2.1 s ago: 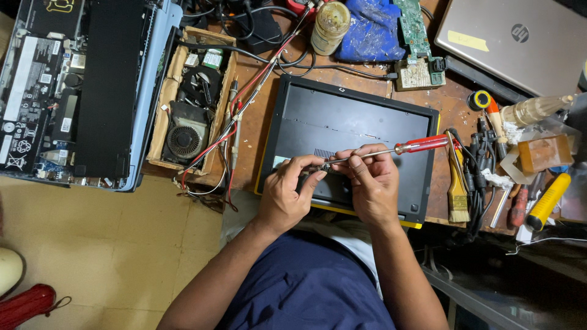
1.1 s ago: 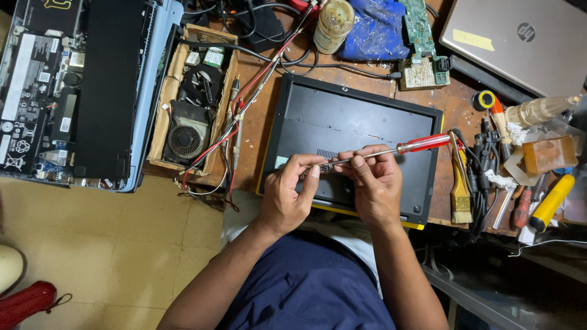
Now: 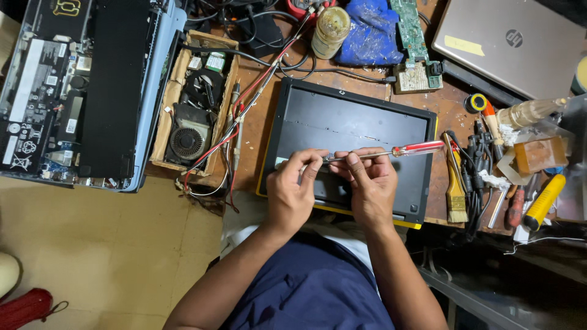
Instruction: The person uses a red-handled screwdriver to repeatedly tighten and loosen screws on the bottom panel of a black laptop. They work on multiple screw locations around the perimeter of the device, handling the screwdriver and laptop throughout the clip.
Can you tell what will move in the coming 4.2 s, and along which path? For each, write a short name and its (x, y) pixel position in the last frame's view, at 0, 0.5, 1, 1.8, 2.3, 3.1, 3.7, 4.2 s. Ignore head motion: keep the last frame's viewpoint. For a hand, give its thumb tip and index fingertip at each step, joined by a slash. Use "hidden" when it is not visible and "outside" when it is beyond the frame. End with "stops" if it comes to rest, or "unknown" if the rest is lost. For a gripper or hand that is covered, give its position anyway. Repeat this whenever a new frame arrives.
red-handled screwdriver: (389, 152) (408, 172) (403, 172) (309, 172) (286, 180) (258, 188) (264, 197) (265, 198)
left hand: (317, 159)/(321, 160) (305, 153)/(309, 154) (297, 158)/(299, 156) (224, 179)/(232, 167) (249, 193)/(252, 182) (265, 204)/(268, 174) (269, 193)/(267, 189) (271, 194)/(267, 190)
right hand: (352, 154)/(355, 152) (367, 164)/(371, 164) (358, 163)/(362, 165) (274, 188)/(269, 191) (264, 196)/(265, 193) (240, 215)/(263, 187) (236, 221)/(269, 196) (243, 224)/(269, 192)

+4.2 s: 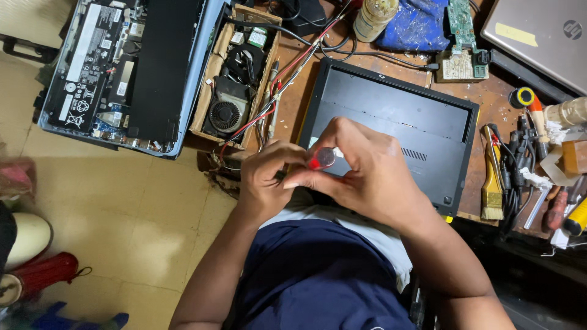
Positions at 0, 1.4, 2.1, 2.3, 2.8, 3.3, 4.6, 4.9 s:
red-handled screwdriver: (317, 161) (514, 143) (520, 148) (519, 147) (519, 147) (517, 145) (520, 156) (521, 155)
left hand: (313, 165)/(310, 160) (435, 147)/(451, 136) (452, 138)/(456, 124) (454, 137)/(457, 124) (456, 132)/(460, 118) (451, 125)/(461, 121) (456, 122)/(453, 130) (454, 120)/(450, 131)
right hand: (294, 184)/(322, 156) (466, 142)/(460, 132) (479, 135)/(473, 135) (477, 136)/(473, 134) (480, 136)/(475, 135) (480, 136)/(476, 135) (489, 146)/(483, 145) (489, 145)/(482, 145)

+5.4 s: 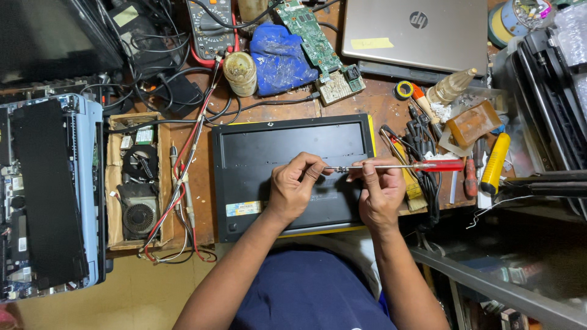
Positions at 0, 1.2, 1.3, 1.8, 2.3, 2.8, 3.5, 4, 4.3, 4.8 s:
red-handled screwdriver: (404, 166) (421, 135) (418, 138) (423, 123) (426, 132) (418, 128) (419, 134) (458, 130) (440, 137) (438, 150)
left hand: (322, 162)/(326, 171) (336, 163)/(336, 154) (357, 160)/(358, 150) (399, 143)/(389, 149) (403, 159)/(402, 139) (378, 147)/(403, 142) (389, 145)/(401, 150) (382, 142)/(387, 132) (375, 135)/(375, 120) (379, 133)/(374, 123)
right hand: (370, 163)/(368, 164) (385, 145)/(399, 158) (385, 145)/(401, 153) (390, 144)/(408, 160) (411, 118)/(454, 129) (416, 124)/(440, 114) (411, 128)/(436, 113) (483, 121)/(491, 115) (398, 134)/(402, 131) (399, 137)/(403, 138)

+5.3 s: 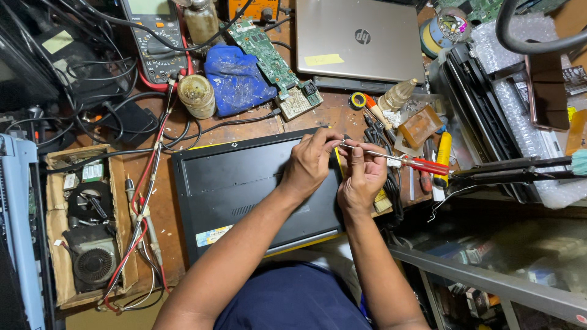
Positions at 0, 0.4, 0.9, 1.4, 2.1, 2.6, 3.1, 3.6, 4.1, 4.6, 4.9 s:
red-handled screwdriver: (394, 159) (396, 163) (396, 164) (398, 120) (364, 99) (354, 97) (355, 97) (354, 96) (351, 95) (355, 96) (378, 106)
left hand: (339, 142)/(340, 140) (324, 128)/(328, 131) (329, 129)/(333, 133) (300, 125)/(307, 117) (304, 127)/(309, 120) stops
right hand: (359, 148)/(362, 148) (366, 148)/(368, 148) (366, 148)/(369, 148) (354, 126)/(354, 125) (334, 119)/(333, 116) (327, 117)/(331, 118) (325, 113)/(328, 112) (328, 110)/(333, 115) (328, 111)/(332, 115) (328, 109)/(338, 115) (345, 112)/(344, 111)

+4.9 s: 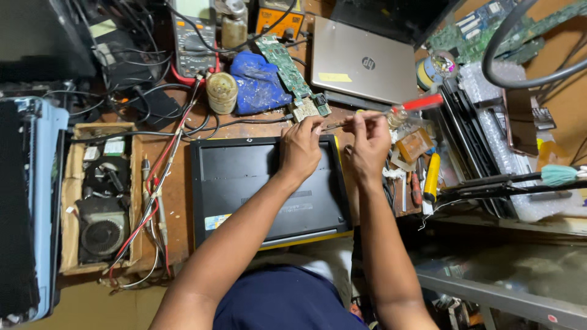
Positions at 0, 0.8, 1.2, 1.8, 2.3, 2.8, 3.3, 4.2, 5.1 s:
red-handled screwdriver: (387, 113) (360, 135) (360, 135) (361, 137) (368, 140) (373, 143) (372, 139) (337, 108) (309, 100)
left hand: (318, 129)/(323, 122) (312, 132)/(314, 123) (315, 132)/(315, 122) (318, 133)/(312, 129) (309, 124)/(308, 122) (310, 122)/(310, 123) (309, 127)/(309, 126) (277, 113)/(282, 108) (296, 123)/(302, 127)
right hand: (358, 115)/(357, 114) (340, 129)/(339, 130) (339, 129)/(339, 130) (335, 131)/(335, 131) (349, 133)/(349, 133) (353, 134)/(352, 134) (352, 131)/(351, 133) (307, 120)/(311, 123) (298, 113)/(303, 77)

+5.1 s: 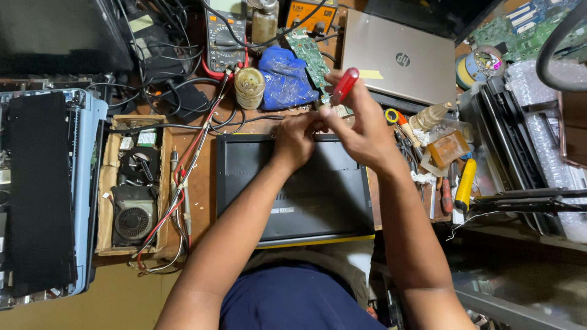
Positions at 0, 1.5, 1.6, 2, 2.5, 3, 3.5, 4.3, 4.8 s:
red-handled screwdriver: (336, 99) (332, 96) (330, 94) (353, 102) (341, 114) stops
left hand: (321, 121)/(327, 126) (327, 119)/(328, 120) (324, 120)/(325, 120) (299, 134)/(304, 114) (293, 137)/(291, 127) (288, 134)/(292, 128) (292, 138)/(290, 130) (292, 136)/(288, 128) (289, 134)/(285, 129)
right hand: (324, 112)/(332, 76) (323, 92)/(335, 86) (325, 92)/(334, 85) (347, 100)/(345, 89) (310, 125)/(313, 119) stops

